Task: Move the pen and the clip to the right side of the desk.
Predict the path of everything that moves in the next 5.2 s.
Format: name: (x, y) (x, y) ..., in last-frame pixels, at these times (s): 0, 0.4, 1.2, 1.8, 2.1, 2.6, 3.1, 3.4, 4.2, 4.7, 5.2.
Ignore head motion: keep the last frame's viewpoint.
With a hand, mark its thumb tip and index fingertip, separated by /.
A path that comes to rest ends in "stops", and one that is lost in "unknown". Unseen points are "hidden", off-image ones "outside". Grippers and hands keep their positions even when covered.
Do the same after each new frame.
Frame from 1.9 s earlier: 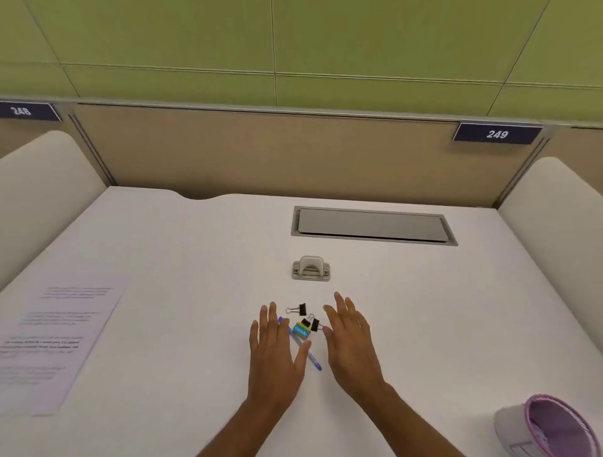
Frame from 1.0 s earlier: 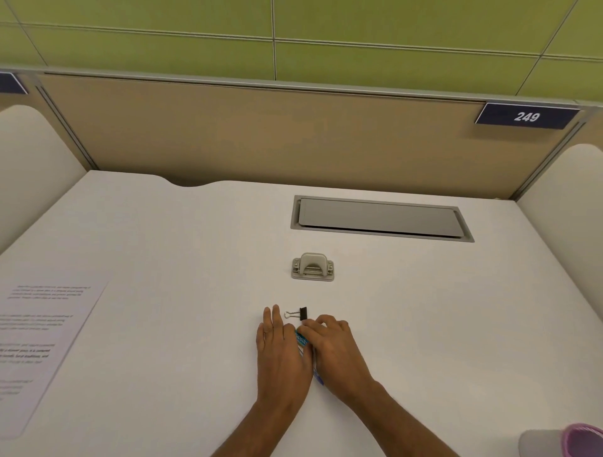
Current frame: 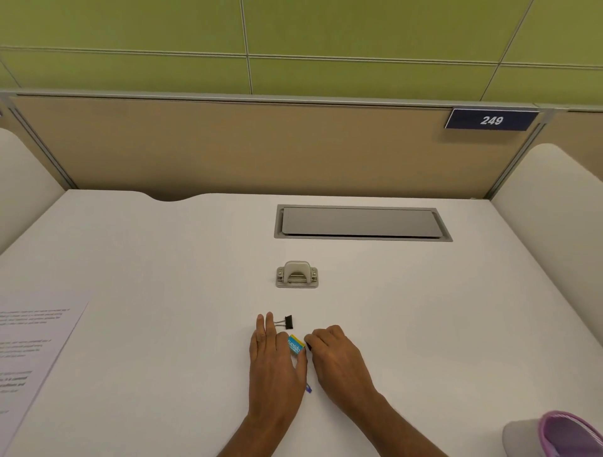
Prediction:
blue ballpoint pen: (305, 384) (305, 384) (305, 384) (305, 384) (305, 384) (305, 384) (305, 384) (305, 384) (305, 384) (282, 357) (369, 339)
blue and yellow eraser: (296, 344) (309, 345) (306, 348) (401, 321) (445, 309) (467, 301) stops
black binder clip: (287, 322) (287, 322) (287, 322) (287, 322) (287, 322) (287, 322) (287, 322) (287, 322) (287, 322) (283, 323) (389, 283)
black binder clip: (308, 346) (325, 349) (328, 349) (464, 299) (494, 298) (478, 293) (488, 302) stops
left hand: (304, 353)/(287, 338) (318, 351)/(302, 337) (314, 358)/(300, 342) (411, 330)/(402, 319) (457, 308)/(441, 290) (477, 299)/(463, 288) (475, 297)/(455, 266) (438, 291)/(410, 259) (291, 338)/(274, 315) (283, 384)/(281, 374) (341, 366)/(348, 357)
right hand: (306, 382)/(309, 356) (324, 379)/(324, 357) (332, 345)/(323, 332) (480, 310)/(466, 298) (509, 306)/(494, 297) (487, 294)/(476, 286) (482, 288)/(481, 270) (447, 273)/(452, 247) (290, 327)/(280, 306) (286, 359)/(284, 336) (404, 306)/(393, 285)

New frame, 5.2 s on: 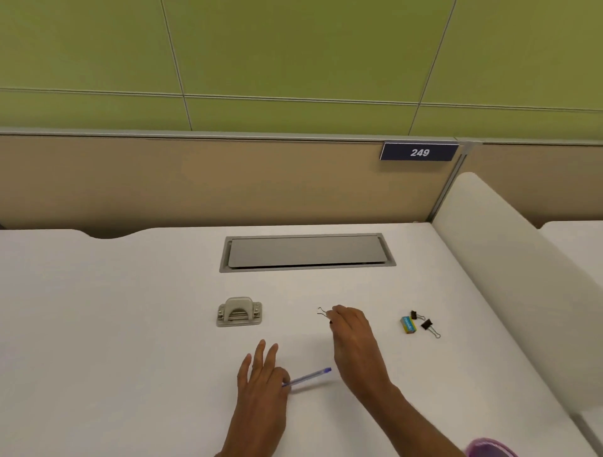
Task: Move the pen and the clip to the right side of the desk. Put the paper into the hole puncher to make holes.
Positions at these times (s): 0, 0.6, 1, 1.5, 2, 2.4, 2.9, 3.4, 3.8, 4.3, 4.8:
blue ballpoint pen: (300, 380) (411, 355) (422, 349) stops
black binder clip: (328, 315) (425, 304) (424, 308) stops
left hand: (279, 410)/(284, 400) (401, 378)/(402, 376) (410, 365)/(409, 363) (423, 342)/(403, 316) (403, 320)/(377, 286) (297, 347)/(272, 305) outside outside outside outside outside
right hand: (341, 338)/(329, 317) (438, 335)/(433, 313) (431, 325)/(429, 310) (431, 318)/(425, 301) (414, 307)/(419, 277) (320, 342)/(333, 301) (36, 429)/(85, 370) outside outside outside outside

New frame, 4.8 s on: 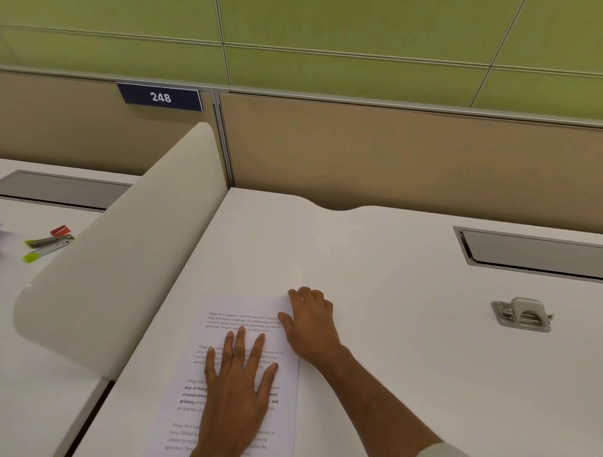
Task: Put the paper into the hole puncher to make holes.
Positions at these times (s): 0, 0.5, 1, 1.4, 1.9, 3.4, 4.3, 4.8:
printed white paper: (231, 388) (231, 388) (231, 388) (235, 387) (245, 386) (529, 429) outside outside
left hand: (273, 363)/(261, 336) (272, 361)/(261, 341) (269, 364)/(259, 334) (261, 361)/(255, 329) (243, 355)/(234, 329) (523, 416)/(522, 397) outside/(597, 425) outside/(573, 418)
right hand: (282, 310)/(291, 291) (270, 306)/(282, 297) (293, 308)/(311, 291) (279, 350)/(274, 350) (282, 375)/(276, 362) outside/(596, 428) outside outside

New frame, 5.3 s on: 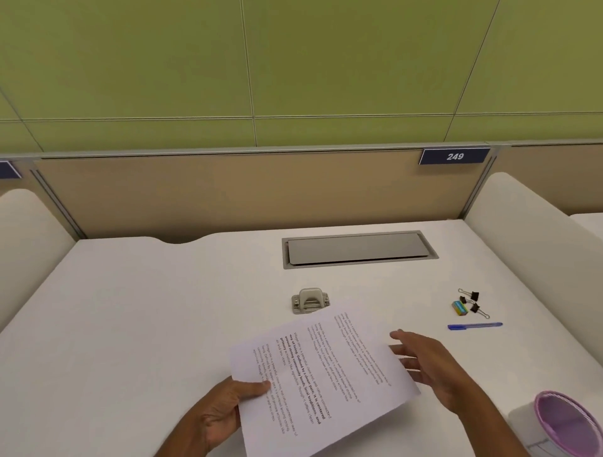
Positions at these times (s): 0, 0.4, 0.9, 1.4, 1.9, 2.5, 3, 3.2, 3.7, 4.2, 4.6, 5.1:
printed white paper: (318, 375) (320, 373) (322, 371) (319, 370) (319, 360) (319, 357) (319, 352) (319, 350) (317, 351) (314, 347) stops
left hand: (273, 398)/(278, 378) (278, 386)/(282, 370) (277, 380)/(281, 369) (277, 366)/(279, 363) (272, 344)/(272, 349) (270, 341)/(271, 346) (271, 338)/(272, 341) (271, 336)/(273, 340) (271, 336)/(272, 340) (269, 333)/(271, 335) stops
right hand: (399, 332)/(389, 338) (384, 343)/(384, 359) (378, 346)/(372, 354) (373, 346)/(370, 353) (373, 342)/(371, 345) (372, 339)/(373, 343) (371, 336)/(373, 339) (370, 334)/(372, 336) (369, 336)/(377, 336) (368, 332)/(373, 332) (369, 326)/(379, 330) (326, 283)/(328, 276)

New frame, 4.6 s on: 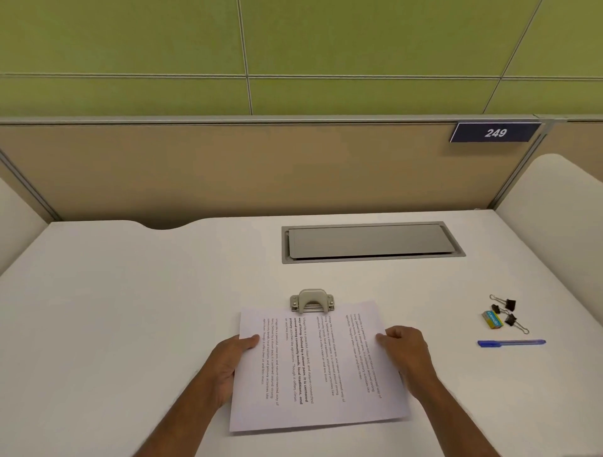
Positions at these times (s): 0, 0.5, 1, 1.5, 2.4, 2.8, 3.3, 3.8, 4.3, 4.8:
left hand: (261, 343)/(264, 344) (261, 341)/(265, 344) (260, 341)/(264, 343) (259, 339)/(263, 341) (259, 340)/(264, 342) (242, 326)/(233, 313) (283, 347)/(273, 314) (285, 349)/(277, 317) (283, 346)/(277, 316) (283, 339)/(278, 329)
right hand: (382, 341)/(395, 348) (331, 287)/(334, 277) (297, 287)/(295, 274) (296, 291)/(296, 284) (292, 276)/(300, 260) (292, 276)/(300, 260) (291, 276)/(301, 261) (289, 270)/(305, 253) stops

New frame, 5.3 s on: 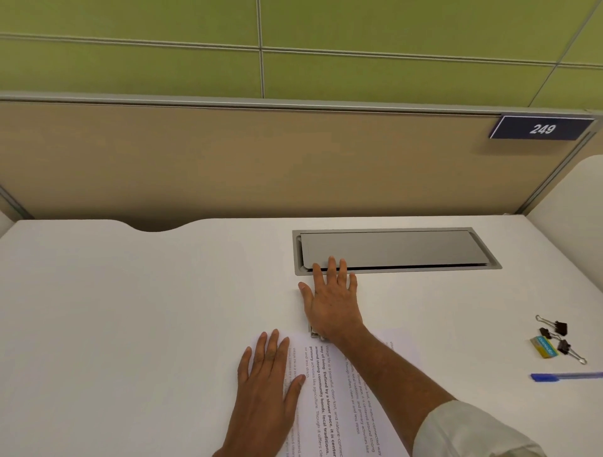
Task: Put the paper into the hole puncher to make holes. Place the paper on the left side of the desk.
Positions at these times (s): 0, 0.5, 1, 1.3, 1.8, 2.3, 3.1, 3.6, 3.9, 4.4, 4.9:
printed white paper: (334, 400) (334, 400) (334, 400) (334, 400) (334, 402) (330, 418) outside outside (337, 452) outside outside
grey metal hole puncher: (330, 326) (330, 327) (330, 326) (330, 326) (331, 327) (329, 333) (335, 342) stops
left hand: (307, 366)/(289, 335) (313, 360)/(297, 313) (315, 360)/(300, 329) (298, 348)/(281, 334) (278, 390)/(273, 384) (275, 425)/(274, 417) outside outside outside outside outside
right hand: (303, 283)/(317, 261) (304, 279)/(314, 262) (305, 281)/(317, 266) (305, 282)/(318, 267) (306, 282)/(319, 268) (305, 282)/(319, 268) outside outside outside outside outside

